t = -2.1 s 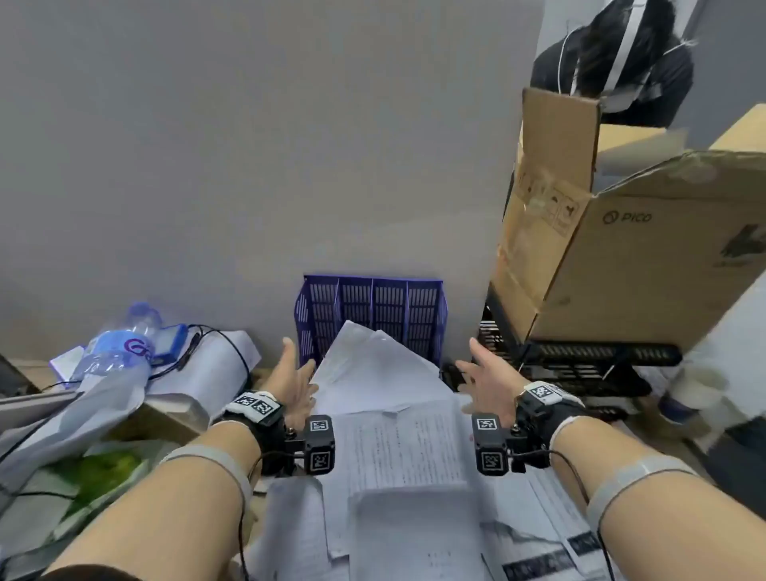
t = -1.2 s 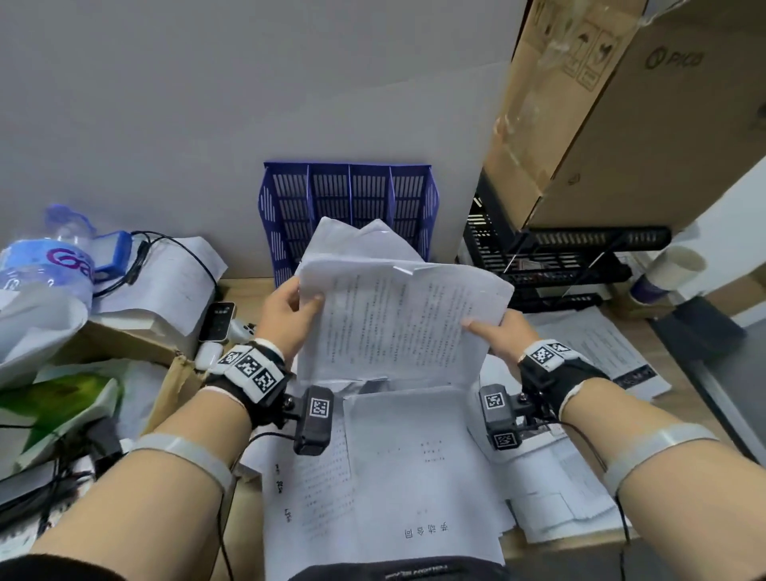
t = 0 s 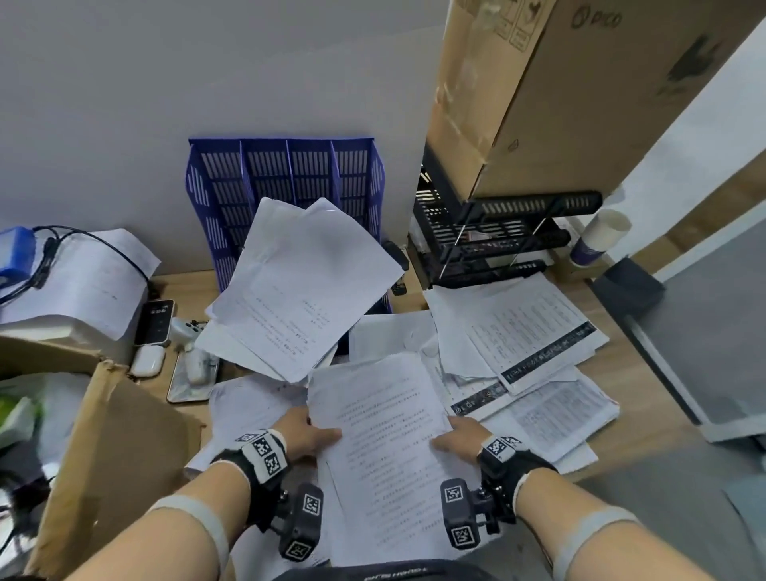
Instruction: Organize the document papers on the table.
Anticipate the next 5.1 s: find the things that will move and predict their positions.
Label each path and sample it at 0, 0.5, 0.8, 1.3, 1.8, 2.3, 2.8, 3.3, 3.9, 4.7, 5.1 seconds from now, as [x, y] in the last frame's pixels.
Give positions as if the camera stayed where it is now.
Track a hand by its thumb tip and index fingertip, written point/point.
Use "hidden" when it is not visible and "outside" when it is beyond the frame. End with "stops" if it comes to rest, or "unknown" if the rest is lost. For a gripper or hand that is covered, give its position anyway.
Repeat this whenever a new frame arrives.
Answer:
stack of printed text pages: [383, 449] [493, 344] [550, 329] [539, 313] [613, 285] [690, 313] [532, 352] [580, 365] [654, 341] [669, 356] [550, 392]
printed sheets with black banners: [521, 335] [521, 335] [521, 335] [583, 294] [597, 285] [575, 316] [510, 370] [507, 338] [535, 306] [535, 359] [487, 419]
left hand: [344, 435]/[337, 424] [417, 341]/[418, 332] [449, 351]/[437, 344] [462, 361]/[457, 358] [442, 364]/[458, 350] [429, 334]/[460, 327] [431, 347]/[424, 329] [436, 352]/[433, 342] [454, 271]/[458, 276] [484, 394]/[499, 401] [457, 368]/[454, 361]
right hand: [435, 444]/[433, 439] [514, 355]/[519, 365] [570, 356]/[579, 363] [547, 351]/[544, 351] [605, 336]/[597, 329] [665, 352]/[652, 378] [556, 395]/[551, 398] [596, 410]/[587, 408] [650, 387]/[628, 389] [660, 408]/[645, 404] [580, 439]/[580, 443]

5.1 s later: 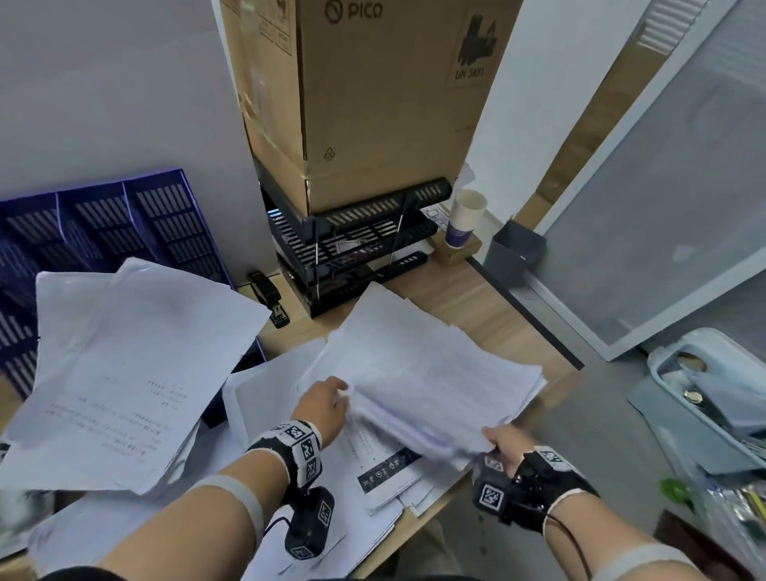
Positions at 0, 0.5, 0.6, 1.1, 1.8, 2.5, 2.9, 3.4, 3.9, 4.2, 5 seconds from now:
stack of printed text pages: [443, 389] [432, 416] [431, 414] [488, 394] [521, 364] [541, 352] [485, 382] [454, 374] [443, 372] [450, 378] [437, 365]
printed sheets with black banners: [383, 443] [369, 346] [368, 347] [398, 353] [405, 356] [423, 358] [416, 330] [386, 330] [375, 334] [378, 332] hidden
left hand: [347, 395]/[347, 386] [372, 419]/[363, 400] [374, 416]/[374, 404] [351, 403]/[332, 389] [351, 383]/[353, 381] [433, 404]/[448, 397] [426, 414]/[423, 419] [372, 376]/[371, 371] [372, 373]/[361, 394] [379, 395]/[374, 388] [360, 403]/[365, 395]
right hand: [480, 426]/[479, 431] [447, 440]/[461, 448] [455, 440]/[478, 447] [513, 417]/[514, 412] [541, 400]/[545, 389] [548, 389]/[556, 386] [512, 409]/[520, 410] [472, 385]/[474, 387] [481, 389]/[494, 379] [491, 396]/[489, 384] [474, 380]/[475, 382]

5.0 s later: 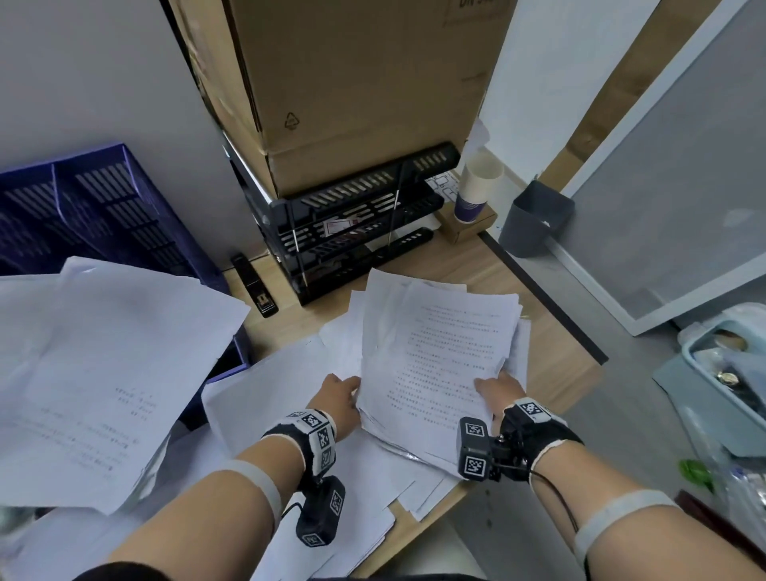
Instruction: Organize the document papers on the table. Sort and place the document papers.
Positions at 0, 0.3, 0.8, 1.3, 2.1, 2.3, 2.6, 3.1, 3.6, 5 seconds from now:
stack of printed text pages: [439, 363] [417, 359] [466, 327] [512, 312] [460, 342] [456, 340] [452, 343] [428, 352] [416, 293] [512, 305]
left hand: [351, 405]/[359, 394] [351, 410]/[355, 403] [328, 396]/[337, 371] [397, 339]/[410, 367] [393, 345]/[363, 326] [400, 351]/[381, 346] [382, 352]/[384, 329] [367, 300]/[367, 288] [363, 316]/[352, 290] [454, 298]/[454, 289]
right hand: [480, 382]/[482, 382] [449, 373]/[458, 360] [485, 360]/[487, 357] [508, 339]/[501, 357] [525, 397]/[524, 407] [520, 394]/[517, 400] [509, 397]/[524, 411] [473, 359]/[476, 349] [474, 317]/[472, 318] [559, 349]/[553, 347]

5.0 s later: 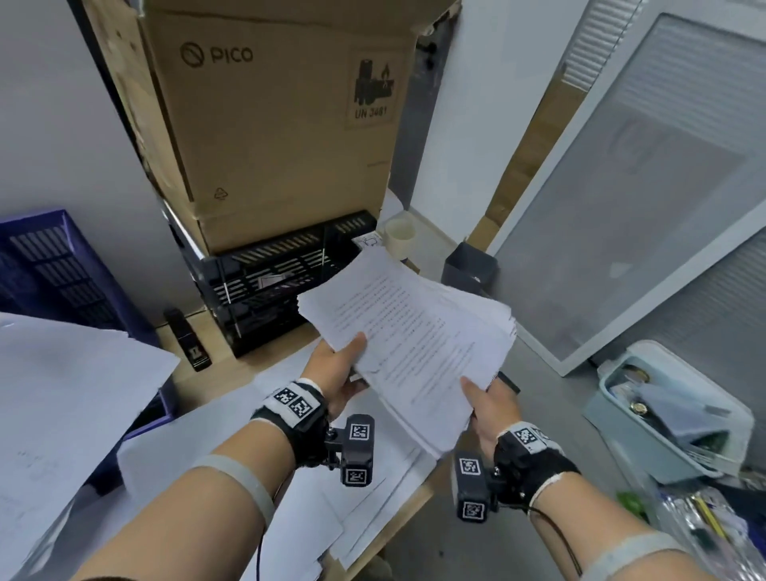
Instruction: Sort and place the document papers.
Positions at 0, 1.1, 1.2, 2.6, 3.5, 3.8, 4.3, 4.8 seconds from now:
stack of printed text pages: [413, 341] [443, 357] stops
stack of mostly blank white sheets: [323, 467] [265, 499] [265, 503] [240, 493] [230, 432] [295, 460] [274, 450] [274, 443]
left hand: [364, 338]/[367, 331] [174, 525]/[165, 515] [175, 521]/[171, 505] [158, 482]/[156, 488] [242, 418]/[253, 415] [239, 450]/[216, 434] [228, 456]/[232, 447] [232, 456]/[229, 444]
right hand: [459, 378]/[454, 377] [362, 473]/[378, 460] [367, 476]/[368, 475] [333, 427]/[329, 409] [235, 480]/[237, 427] [340, 465]/[329, 444] [325, 466]/[321, 464] [322, 433]/[327, 430]

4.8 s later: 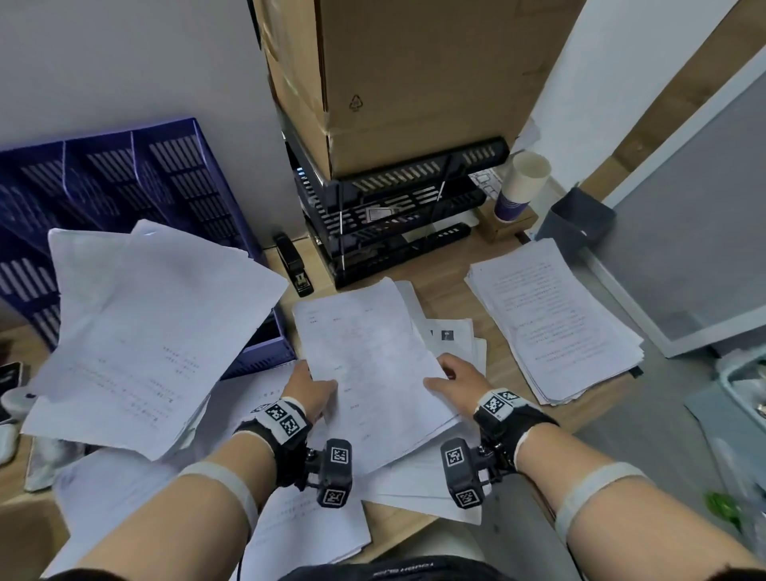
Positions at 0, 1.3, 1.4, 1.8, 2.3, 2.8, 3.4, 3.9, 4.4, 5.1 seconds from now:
stack of mostly blank white sheets: [373, 377] [426, 364] [431, 335] [563, 281] [554, 307] stops
bunch of sheets with sparse notes: [153, 335] [153, 335] [153, 335] [153, 335] [143, 338] [175, 317] [272, 386] [284, 438] [290, 464] [275, 479]
loose printed document pages: [138, 485] [138, 485] [138, 485] [138, 485] [138, 485] [138, 485] [138, 485] [138, 485] [138, 485] [121, 490]
left hand: [337, 383]/[333, 370] [388, 371]/[384, 351] [398, 346]/[388, 326] [521, 294]/[507, 277] [312, 343]/[294, 306] [169, 419]/[139, 369] [105, 466]/[159, 436] [97, 442]/[172, 429] [204, 476]/[201, 458] [125, 508]/[80, 511]
right hand: [426, 379]/[430, 377] [479, 409]/[483, 399] [492, 408]/[498, 396] [653, 334]/[654, 331] [477, 372]/[486, 365] [315, 404]/[315, 393] [309, 339]/[307, 323] [341, 479]/[338, 481] [360, 456]/[351, 420] [321, 458]/[340, 437]

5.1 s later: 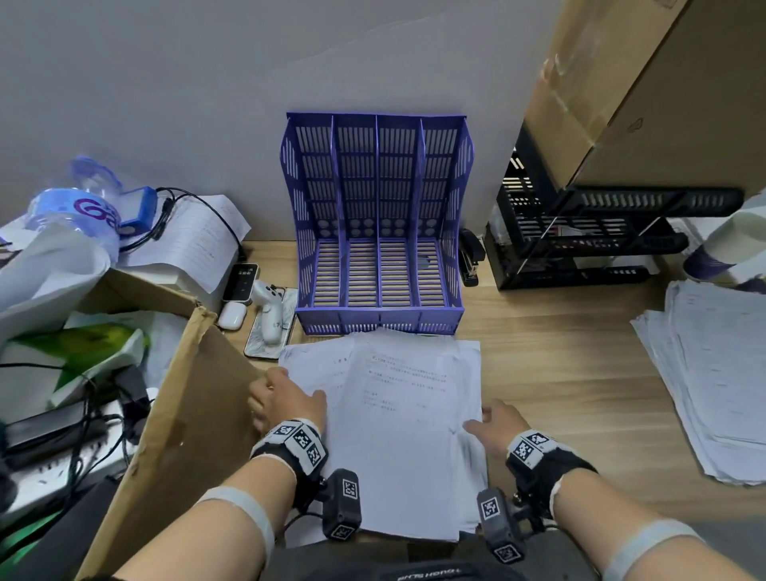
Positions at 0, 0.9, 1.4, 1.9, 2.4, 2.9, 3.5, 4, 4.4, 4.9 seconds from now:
bunch of sheets with sparse notes: [401, 431] [424, 421] [516, 422] [499, 421] [595, 507] [643, 471] hidden hidden hidden hidden
sheet with a printed table: hidden [372, 351] [378, 380] [400, 332] [538, 355] [560, 345] [564, 373] [606, 342] [705, 393] [751, 386]
left hand: [318, 392]/[291, 379] [407, 389]/[395, 402] [351, 365]/[330, 363] [415, 354]/[398, 313] [566, 436]/[532, 336] [534, 347]/[489, 298] [481, 327]/[487, 320] [565, 319]/[561, 318] [660, 376]/[655, 366] [725, 381]/[666, 367]
right hand: [467, 424]/[481, 415] [456, 396]/[477, 381] [559, 387]/[562, 390] [539, 381]/[537, 379] [578, 373]/[556, 368] [609, 360]/[609, 345] [622, 390]/[619, 368] [622, 430]/[624, 426] outside outside

